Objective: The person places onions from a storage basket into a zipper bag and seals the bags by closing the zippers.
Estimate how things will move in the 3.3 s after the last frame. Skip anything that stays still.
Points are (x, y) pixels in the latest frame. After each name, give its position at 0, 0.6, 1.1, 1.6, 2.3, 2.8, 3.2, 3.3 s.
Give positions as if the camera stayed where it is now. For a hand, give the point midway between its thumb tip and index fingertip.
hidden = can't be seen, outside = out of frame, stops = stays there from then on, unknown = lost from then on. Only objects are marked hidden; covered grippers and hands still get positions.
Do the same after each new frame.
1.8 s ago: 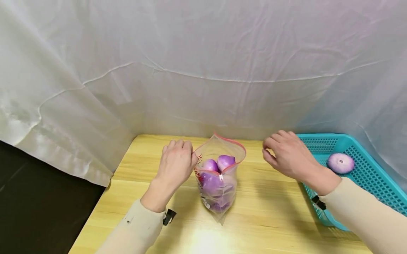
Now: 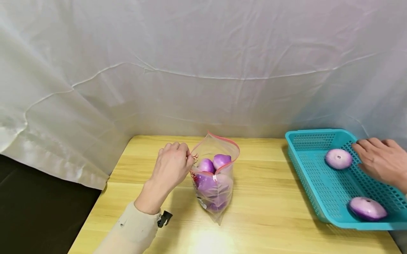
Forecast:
pale purple onion: (338, 159) (338, 159) (336, 160) (336, 161) (340, 158) (337, 152) (326, 145) (324, 142)
right hand: (360, 157) (346, 155) (343, 154) (343, 156) (345, 160) (342, 154) (332, 146) (329, 143)

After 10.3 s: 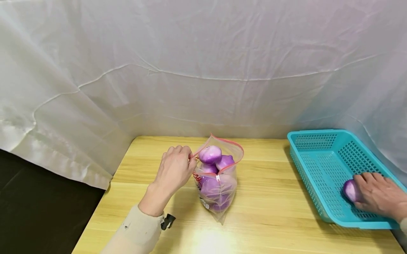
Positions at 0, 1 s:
darker purple onion: (355, 190) (341, 160)
right hand: (358, 193) (343, 160)

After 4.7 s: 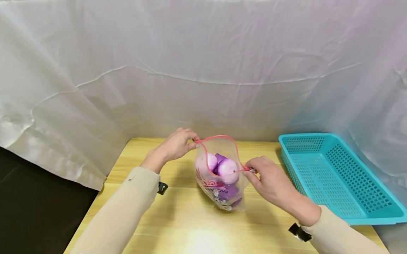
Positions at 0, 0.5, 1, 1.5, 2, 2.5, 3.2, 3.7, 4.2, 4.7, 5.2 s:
clear printed zipper bag: (221, 175) (218, 188) (216, 188) (217, 187) (218, 177) stops
pale purple onion: (207, 163) (204, 180) (202, 184) (202, 182) (203, 172) (203, 175) stops
left hand: (199, 144) (182, 168) (180, 173) (179, 171) (179, 160) stops
right hand: (246, 172) (258, 171) (254, 171) (255, 168) (259, 157) (260, 163) (260, 165) (261, 167) stops

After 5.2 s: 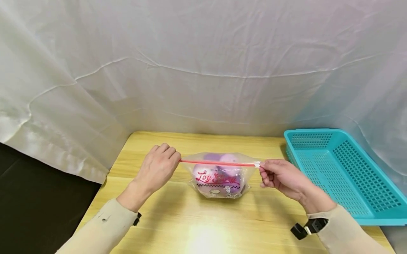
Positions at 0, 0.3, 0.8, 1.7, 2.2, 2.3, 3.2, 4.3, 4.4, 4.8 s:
clear printed zipper bag: (219, 176) (220, 176) (219, 174) (216, 172) (216, 171) (216, 171) (220, 169) (225, 170) stops
darker purple onion: (230, 165) (231, 165) (230, 164) (229, 163) (230, 162) (230, 162) (232, 159) (234, 157) stops
left hand: (179, 158) (179, 159) (175, 160) (258, 178) (257, 172) (259, 171) (251, 167) (249, 165) (248, 165) (246, 164)

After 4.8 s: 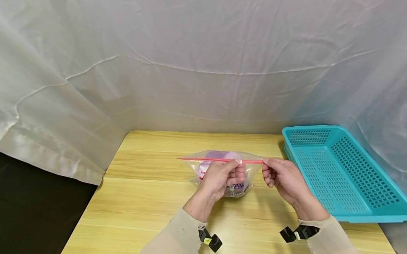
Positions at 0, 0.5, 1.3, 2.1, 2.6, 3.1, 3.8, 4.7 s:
clear printed zipper bag: (224, 171) (230, 173) (232, 173) (230, 173) (230, 173) (231, 173) (229, 173) (222, 183)
pale purple onion: (204, 169) hidden hidden hidden (218, 169) (217, 169) (217, 169) (208, 180)
darker purple onion: (233, 157) (236, 157) (238, 162) (239, 161) (239, 161) (241, 160) (240, 160) (233, 171)
left hand: (243, 164) (238, 164) (226, 160) (215, 159) (209, 158) (202, 156) (194, 154) (183, 158)
right hand: (263, 165) (267, 163) (271, 160) (272, 159) (272, 159) (274, 158) (274, 156) (268, 161)

